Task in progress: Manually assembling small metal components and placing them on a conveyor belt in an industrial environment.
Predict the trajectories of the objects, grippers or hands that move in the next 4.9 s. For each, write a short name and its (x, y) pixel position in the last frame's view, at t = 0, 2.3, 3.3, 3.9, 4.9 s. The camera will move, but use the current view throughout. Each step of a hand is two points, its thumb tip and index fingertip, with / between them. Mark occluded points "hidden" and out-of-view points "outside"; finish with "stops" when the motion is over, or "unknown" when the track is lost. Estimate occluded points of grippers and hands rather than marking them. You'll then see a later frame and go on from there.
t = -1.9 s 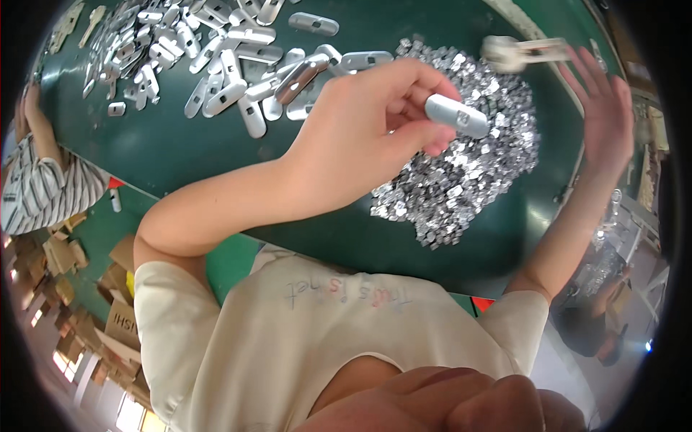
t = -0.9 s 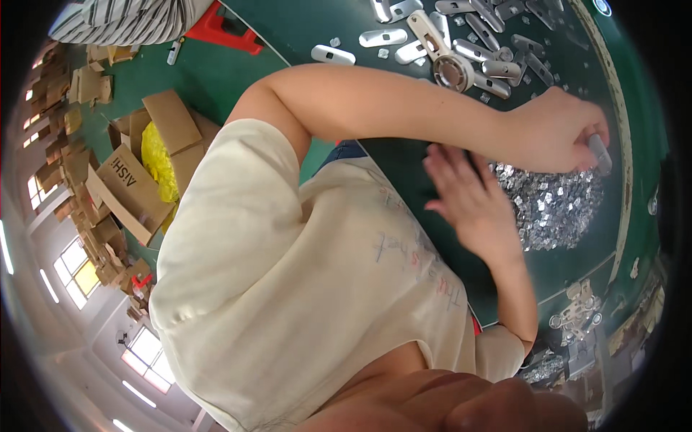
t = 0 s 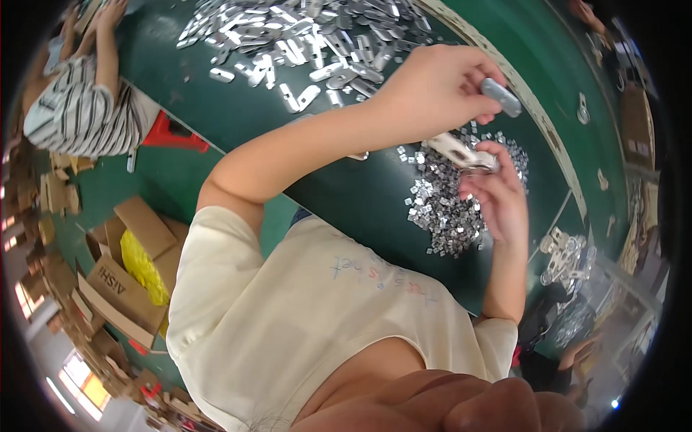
left hand: (491, 110)/(495, 88) (578, 220)/(584, 214) (405, 156)/(401, 105) (295, 116)/(280, 70) (426, 153)/(442, 148)
right hand: (478, 177)/(476, 145) (532, 151)/(506, 117) (458, 173)/(451, 152) (460, 210)/(450, 192) (483, 206)/(483, 193)

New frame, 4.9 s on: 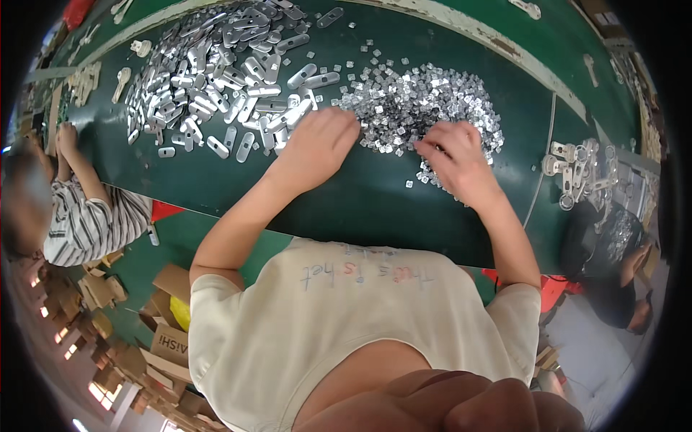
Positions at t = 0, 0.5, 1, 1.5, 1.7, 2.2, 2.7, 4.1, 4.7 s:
silver oval plate: hidden (418, 95) (396, 84) (429, 110) (428, 121) (430, 112) (410, 95) (437, 146) hidden
small square silver button: hidden hidden hidden (476, 132) (438, 127) (434, 114) (412, 95) hidden hidden
cream plastic housing: hidden hidden hidden hidden hidden hidden outside (449, 145) (424, 113)
left hand: (343, 136)/(355, 123) (410, 105)/(413, 94) (398, 91)/(405, 68) (414, 110)/(420, 97) (420, 123)/(425, 104) (418, 114)/(426, 99) (400, 109)/(395, 86) (421, 143)/(418, 116) (396, 117)/(385, 104)
right hand: (439, 156)/(430, 143) (477, 113)/(476, 102) (469, 113)/(459, 101) (475, 138)/(472, 119) (453, 140)/(457, 125) (471, 117)/(474, 75) outside (450, 160)/(458, 127) (420, 114)/(426, 100)

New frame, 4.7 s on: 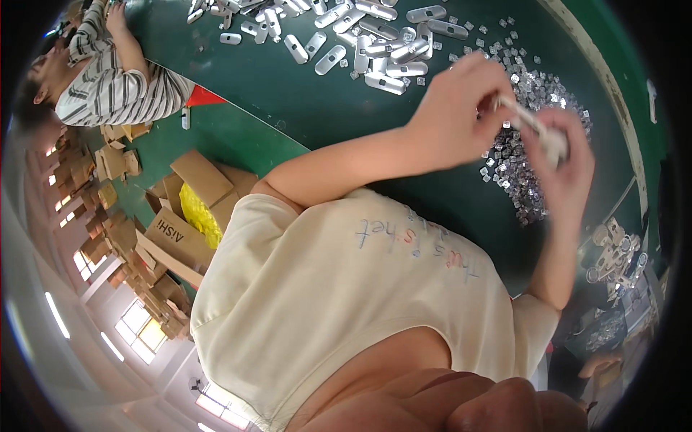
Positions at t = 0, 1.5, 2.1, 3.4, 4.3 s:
silver oval plate: hidden (560, 146) (557, 145) (545, 129) (519, 81)
small square silver button: hidden (581, 189) (588, 182) (550, 132) (524, 83)
left hand: (506, 115)/(505, 96) (537, 153)/(557, 120) (535, 154)/(554, 124) (537, 137)/(545, 113) (502, 95)/(512, 61)
right hand: (528, 126)/(540, 116) (581, 198)/(593, 169) (580, 189)/(588, 168) (554, 146)/(570, 115) unknown

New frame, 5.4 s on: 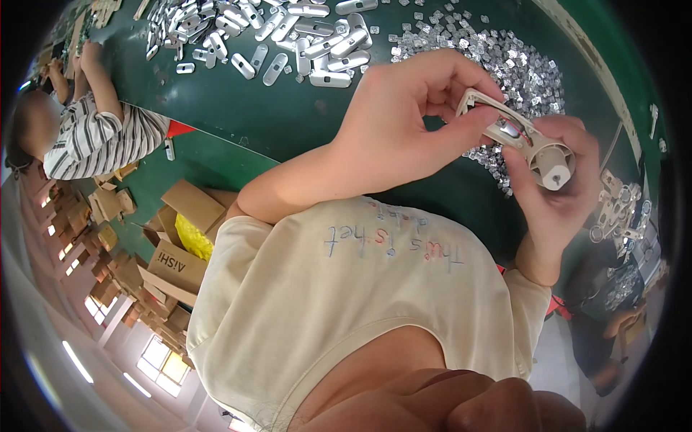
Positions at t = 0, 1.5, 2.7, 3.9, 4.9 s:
silver oval plate: hidden (460, 32) (527, 129) (453, 68) (518, 133)
small square silver button: hidden hidden (534, 133) (458, 70) hidden
left hand: (478, 127)/(494, 93) (446, 40)/(458, 17) (506, 141)/(526, 108) (443, 83)/(449, 53) (493, 146)/(504, 102)
right hand: (507, 153)/(538, 119) (537, 107)/(537, 95) (539, 152)/(550, 134) unknown

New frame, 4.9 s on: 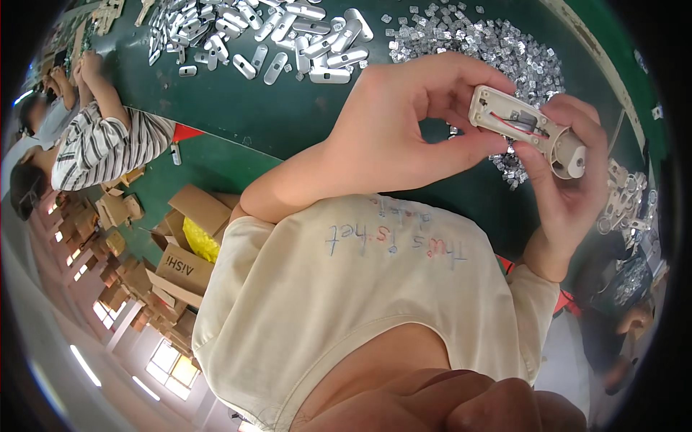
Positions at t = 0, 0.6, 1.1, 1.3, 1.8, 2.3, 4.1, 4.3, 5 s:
cream plastic housing: (527, 127) (511, 111) hidden hidden hidden hidden hidden hidden hidden
silver oval plate: hidden hidden hidden (351, 33) (472, 81) (496, 99) (472, 72) (465, 76) (504, 109)
small square silver button: hidden hidden hidden hidden (534, 86) (541, 125) (480, 72) hidden hidden
cream plastic housing: hidden hidden hidden hidden hidden hidden (603, 51) (535, 104) (511, 115)
left hand: (495, 136)/(504, 92) (465, 84)/(468, 71) (354, 35)/(341, 26) (345, 23)/(341, 17) (456, 89)/(479, 63) (483, 119)/(491, 76) (457, 84)/(462, 46) (463, 98)/(473, 58) (471, 116)/(485, 75)
right hand: (517, 144)/(550, 109) (495, 104)/(521, 86) outside (515, 88)/(516, 65) (541, 93)/(535, 76) (538, 139)/(547, 105) (609, 74)/(607, 42) (538, 131)/(575, 88) (516, 133)/(539, 102)

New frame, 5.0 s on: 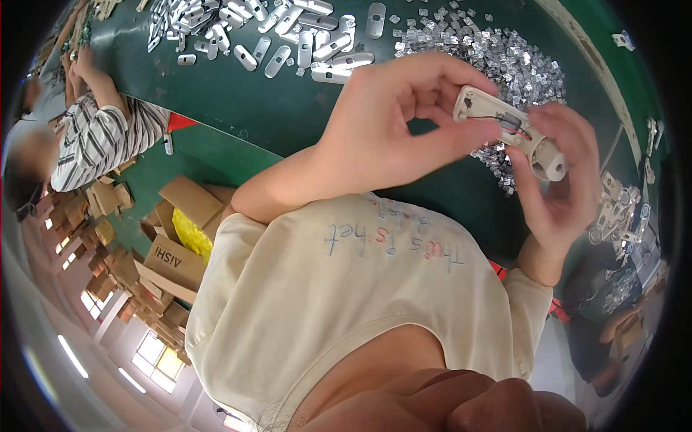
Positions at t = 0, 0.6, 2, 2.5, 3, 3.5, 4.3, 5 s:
cream plastic housing: (510, 129) (496, 113) hidden hidden hidden hidden hidden hidden
silver oval plate: hidden hidden (481, 66) (512, 119) (507, 130) (467, 91) (510, 119) (495, 108)
small square silver button: hidden hidden (537, 120) (517, 122) (494, 107) (472, 93) hidden hidden
cream plastic housing: hidden hidden hidden hidden hidden hidden (524, 127) (506, 115)
left hand: (471, 127)/(488, 88) (458, 92)/(453, 76) (468, 75)/(476, 53) (494, 129)/(508, 100) (481, 147)/(509, 111) (455, 109)/(461, 72) (457, 114)/(485, 82) (473, 105)/(483, 82)
right hand: (513, 146)/(539, 118) (486, 114)/(509, 101) (540, 127)/(536, 101) (523, 161)/(540, 142) (516, 161)/(518, 147) unknown

